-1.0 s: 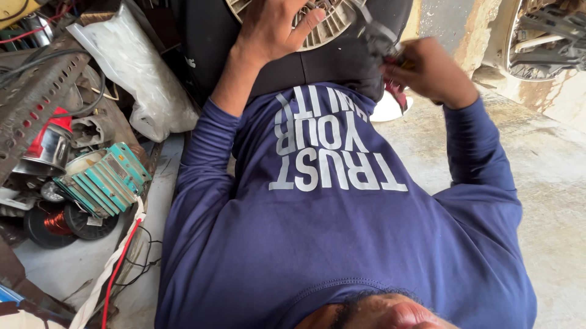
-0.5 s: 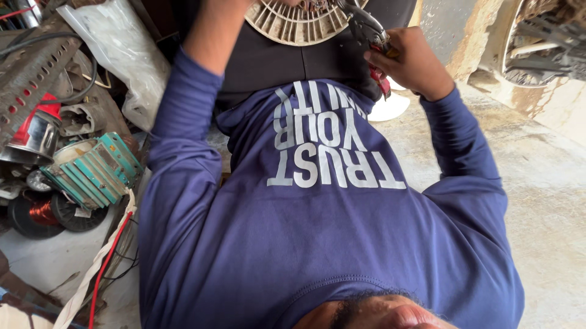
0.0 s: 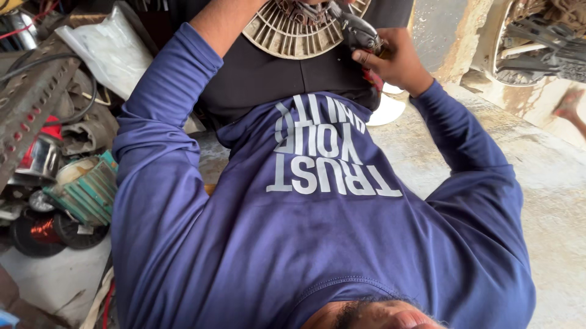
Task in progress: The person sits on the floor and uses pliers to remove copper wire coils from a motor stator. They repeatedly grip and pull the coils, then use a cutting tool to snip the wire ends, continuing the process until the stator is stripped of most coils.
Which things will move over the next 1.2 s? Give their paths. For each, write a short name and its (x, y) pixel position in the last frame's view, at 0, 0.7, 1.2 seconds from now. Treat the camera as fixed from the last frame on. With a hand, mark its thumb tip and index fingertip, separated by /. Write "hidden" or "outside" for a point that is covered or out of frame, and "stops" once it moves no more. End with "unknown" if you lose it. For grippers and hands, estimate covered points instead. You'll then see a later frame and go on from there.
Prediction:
locking pliers with yellow handle: (359, 30) (389, 44) (366, 68)
motor stator on round cream fan grille: (304, 13) outside outside
left hand: (335, 7)/(332, 13) (363, 3)/outside (379, 55)/outside
right hand: (361, 51)/(375, 43) (400, 77)/(388, 62) (359, 88)/(375, 84)

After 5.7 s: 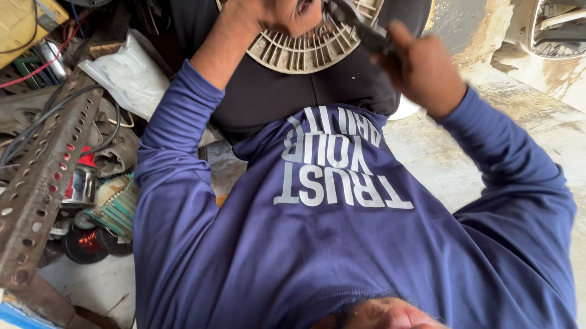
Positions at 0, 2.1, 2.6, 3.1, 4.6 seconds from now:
locking pliers with yellow handle: (368, 35) (378, 67) (374, 47) (372, 69) (416, 42)
right hand: (377, 60)/(390, 45) (384, 94)/(401, 90) (374, 78)/(387, 68) (391, 103)/(377, 94) (399, 60)/(404, 63)

